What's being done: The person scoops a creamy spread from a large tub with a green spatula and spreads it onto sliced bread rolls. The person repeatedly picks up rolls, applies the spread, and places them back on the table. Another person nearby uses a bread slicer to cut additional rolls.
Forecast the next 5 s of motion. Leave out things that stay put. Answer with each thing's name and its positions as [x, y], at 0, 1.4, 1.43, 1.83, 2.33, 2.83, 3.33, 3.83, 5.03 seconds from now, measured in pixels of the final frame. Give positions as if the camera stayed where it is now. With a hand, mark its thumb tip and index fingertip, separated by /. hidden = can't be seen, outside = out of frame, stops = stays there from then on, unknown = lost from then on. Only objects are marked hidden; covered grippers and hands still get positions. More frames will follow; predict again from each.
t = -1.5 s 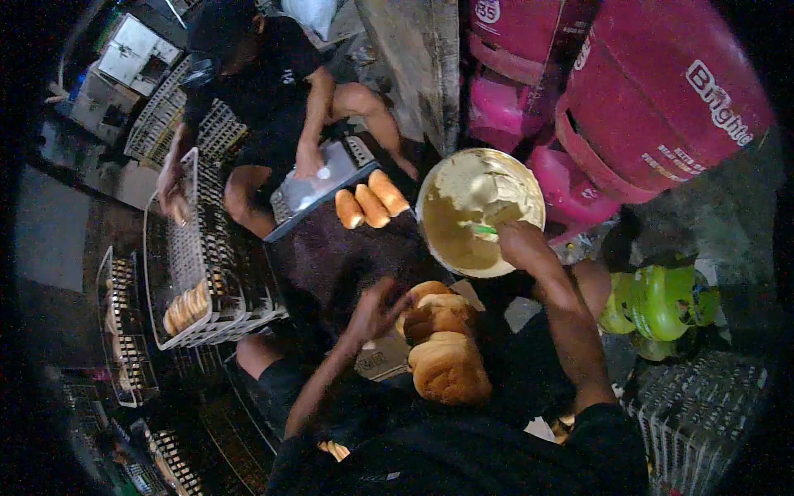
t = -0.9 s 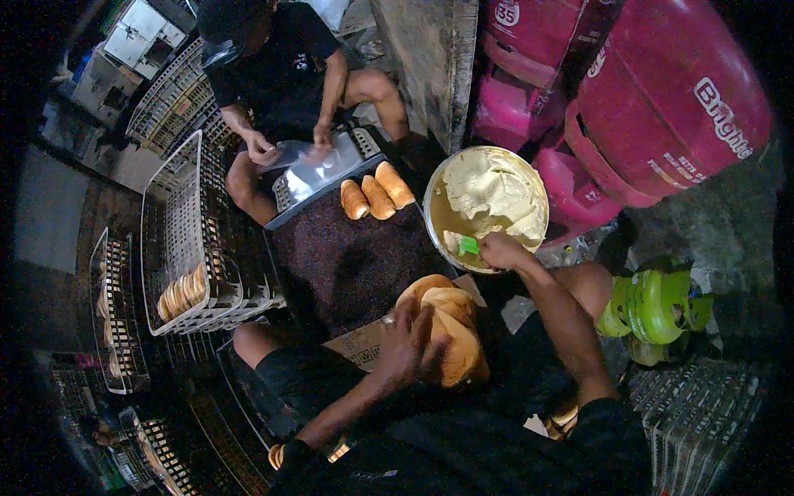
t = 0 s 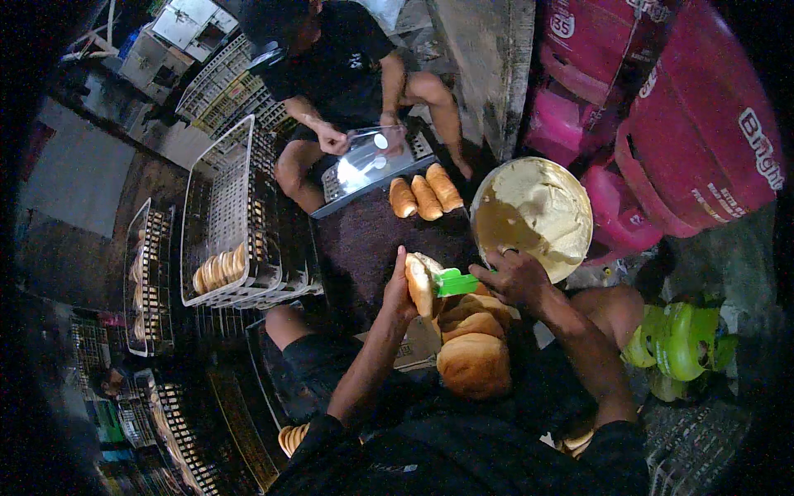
green spatula: [454, 283] [528, 233] [537, 237] [512, 249] [517, 245] [450, 270] [453, 290] [487, 249] [500, 247]
sliced bread roll: [422, 284] [430, 207] stops
sliced bread roll: [474, 366] [474, 366] [474, 366] [481, 366] [481, 340] [428, 286] [405, 270] [405, 263] [404, 210]
sliced bread roll: hidden hidden hidden hidden hidden [472, 363] [472, 363] [472, 363] [457, 336]
left hand: [400, 247]/[427, 256] [453, 252]/[443, 247] [455, 264]/[444, 259] [461, 372]/[458, 344] [488, 354]/[472, 294] [398, 256]/[433, 253] [406, 260]/[414, 255] [421, 273]/[424, 257] [455, 341]/[436, 304]
right hand: [485, 283]/[472, 267] [546, 258]/[550, 250] [547, 258]/[549, 251] [520, 272]/[521, 268] [531, 258]/[529, 250] [482, 281]/[472, 264] [487, 284]/[474, 269] [522, 258]/[516, 241] [508, 259]/[508, 257]

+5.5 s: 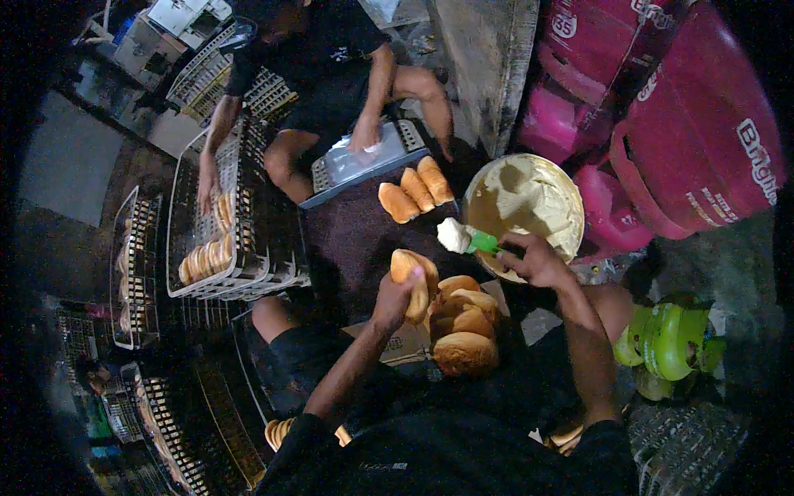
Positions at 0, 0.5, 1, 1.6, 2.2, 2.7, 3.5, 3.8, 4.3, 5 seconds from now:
green spatula: [479, 241] [436, 279] [481, 237] [503, 213] [540, 222] [497, 266] [431, 280] [436, 267] [490, 227] [520, 246]
sliced bread roll: [413, 280] [395, 267] [411, 255] [396, 201] [396, 201] [396, 201] [396, 201] [396, 201] [396, 201] hidden
sliced bread roll: [465, 353] [465, 353] [465, 353] [465, 353] [461, 335] [463, 316] [398, 275] [393, 254] [405, 256] [397, 199]
left hand: [421, 274]/[428, 268] [374, 237]/[403, 242] [403, 264]/[397, 247] [426, 239]/[419, 226] [449, 344]/[440, 305] [466, 356]/[468, 300] [383, 243]/[409, 247] [395, 249]/[411, 246] [402, 259]/[399, 240] [472, 318]/[453, 264]
right hand: [501, 260]/[496, 247] [471, 276]/[454, 262] [508, 247]/[501, 229] [540, 231]/[539, 216] [544, 236]/[548, 229] [506, 276]/[511, 273] [464, 287]/[453, 263] [475, 272]/[460, 251] [512, 242]/[509, 222] [536, 263]/[535, 257]

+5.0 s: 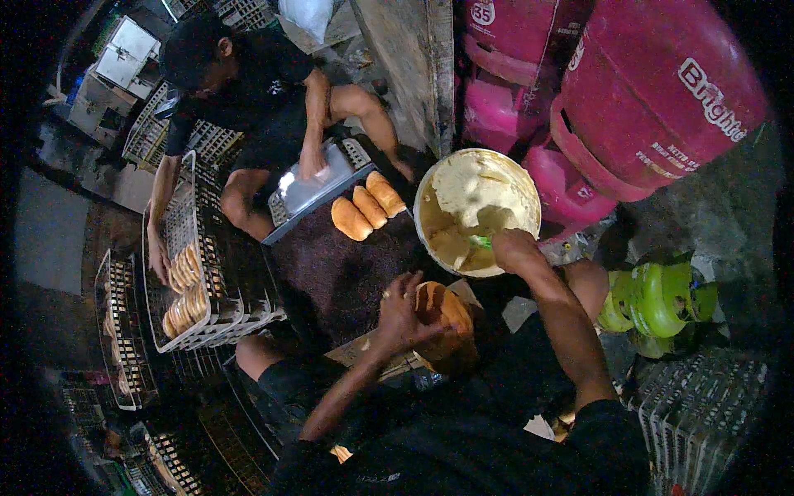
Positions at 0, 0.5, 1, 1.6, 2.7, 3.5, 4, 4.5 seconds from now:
green spatula: [481, 241] [452, 234] [403, 268] [419, 265] [460, 238] [469, 228] [432, 258] [414, 287]
sliced bread roll: [439, 317] [404, 278] [383, 285] [348, 265] [353, 218] stops
sliced bread roll: hidden [444, 346] [444, 346] [444, 346] [450, 342] [439, 354] [355, 304] [366, 307]
left hand: [445, 321]/[416, 272] [410, 293]/[400, 271] [352, 265]/[382, 255] [347, 260]/[353, 249] [465, 355]/[463, 327] [465, 345]/[465, 324] [344, 271]/[372, 254] [386, 278]/[398, 271]
right hand: [500, 254]/[499, 248] [460, 246]/[462, 247] [436, 272]/[422, 254] [457, 266]/[440, 251] [479, 250]/[478, 242] [492, 231]/[489, 224] [445, 257]/[455, 261] [426, 289]/[436, 288]

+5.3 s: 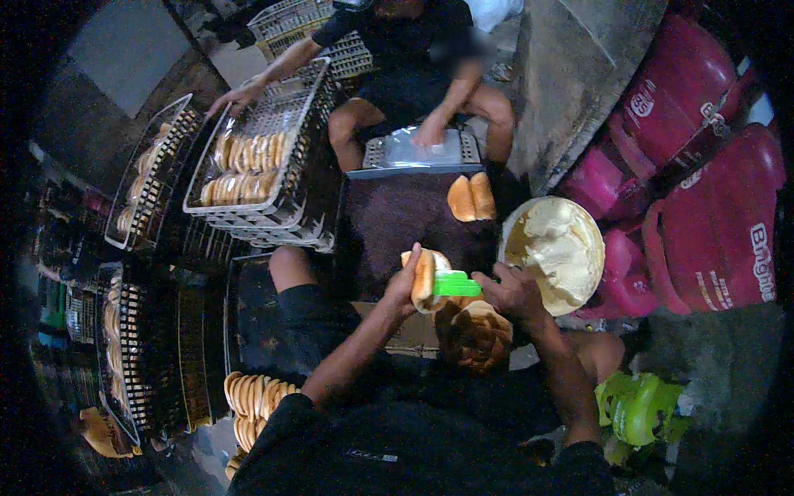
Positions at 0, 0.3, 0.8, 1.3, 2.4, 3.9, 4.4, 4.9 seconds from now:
green spatula: [454, 285] [457, 290] [524, 251] [550, 269] [519, 257] [521, 257] [519, 294] [527, 257]
sliced bread roll: [424, 278] [416, 252] [415, 253] [457, 207] [457, 207] hidden hidden hidden
sliced bread roll: [478, 339] [478, 339] [478, 339] [478, 339] [459, 275] [433, 197] [452, 209] [452, 209]
sliced bread roll: hidden hidden hidden hidden hidden [476, 336] [481, 338] [469, 313]
left hand: [418, 246]/[441, 264] [427, 246]/[433, 243] [430, 269]/[432, 252] [480, 285]/[474, 259] [455, 250]/[472, 257] [437, 224]/[425, 209] [486, 359]/[503, 335] [465, 290]/[478, 296]
right hand: [488, 291]/[480, 274] [492, 293]/[481, 277] [548, 272]/[549, 255] [557, 287]/[560, 280] [531, 279]/[531, 267] [543, 276]/[546, 260] [530, 301]/[531, 300] [533, 274]/[533, 274]

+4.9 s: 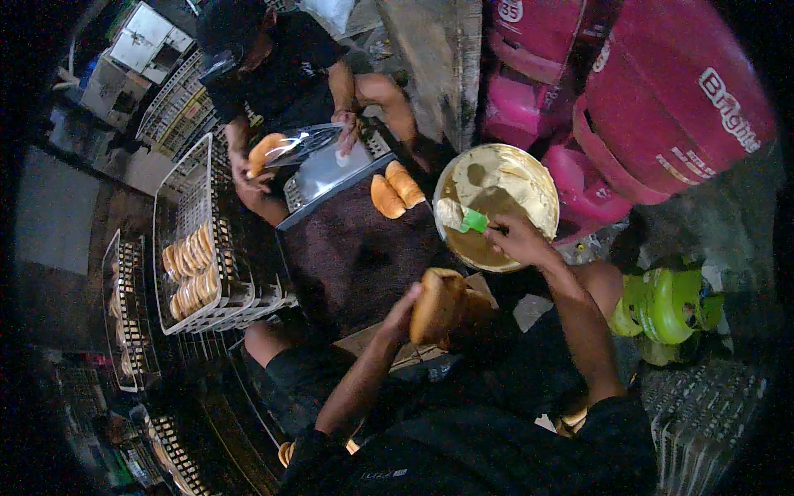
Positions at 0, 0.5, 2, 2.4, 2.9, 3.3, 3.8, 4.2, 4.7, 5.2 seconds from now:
green spatula: [471, 221] [422, 280] [482, 266] [466, 208] [469, 233] [440, 246] [442, 246] [463, 235] [494, 218] [471, 245]
sliced bread roll: [435, 306] [389, 274] [375, 221] stops
sliced bread roll: hidden [462, 319] [452, 316] [469, 338] [416, 275] [417, 280] [370, 257] [387, 266] [371, 206] [371, 206]
left hand: [421, 286]/[442, 282] [375, 248]/[395, 252] [467, 326]/[480, 305] [461, 348]/[463, 318] [388, 257]/[412, 253] [375, 251]/[413, 248] [371, 252]/[375, 245] [399, 268]/[393, 258] [421, 261]/[406, 237] [459, 316]/[462, 286]
right hand: [485, 235]/[487, 234] [453, 276]/[438, 263] [493, 263]/[499, 260] [475, 225]/[480, 228] [478, 245]/[480, 248] [458, 256]/[452, 246] [481, 249]/[469, 233] [497, 240]/[493, 224] [510, 238]/[511, 227] [488, 255]/[489, 249]

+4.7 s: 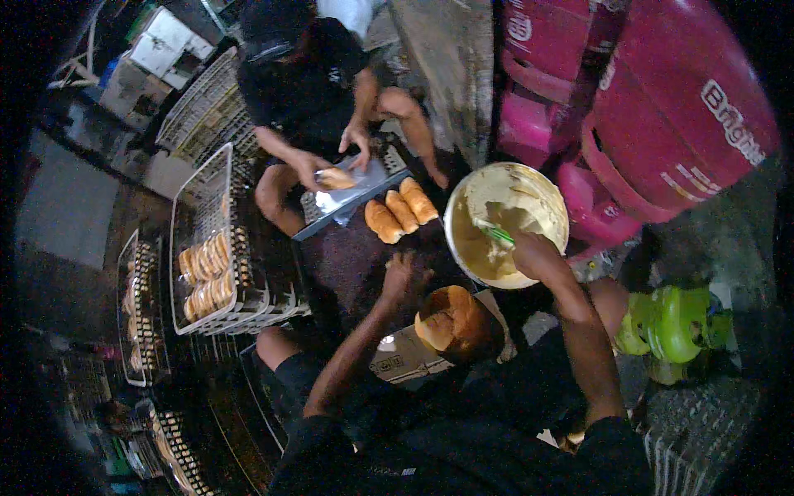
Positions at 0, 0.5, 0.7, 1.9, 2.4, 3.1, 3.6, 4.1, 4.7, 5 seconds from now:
green spatula: [498, 233] [475, 260] [485, 246] [459, 253] [486, 237] [481, 244] [427, 275] [440, 281] [464, 252] [479, 240]
sliced bread roll: [452, 320] [440, 321] [446, 314] [388, 281] [378, 223] stops
sliced bread roll: hidden hidden hidden [448, 326] [448, 326] [449, 335] [404, 281] [377, 267] [383, 280] [366, 226]
left hand: [426, 276]/[411, 252] [463, 330]/[465, 301] [459, 328]/[441, 290] [407, 283]/[405, 269] [419, 268]/[408, 245] [444, 322]/[456, 312] [390, 262]/[415, 261] [375, 263]/[389, 257] [393, 270]/[385, 273] [395, 255]/[374, 237]
right hand: [514, 253]/[515, 242] [493, 270]/[493, 263] [502, 258]/[501, 249] [492, 257]/[484, 241] [514, 254]/[512, 244] [499, 258]/[497, 254] [456, 275]/[445, 263] [477, 278]/[459, 266] [495, 256]/[484, 241] [501, 250]/[498, 235]

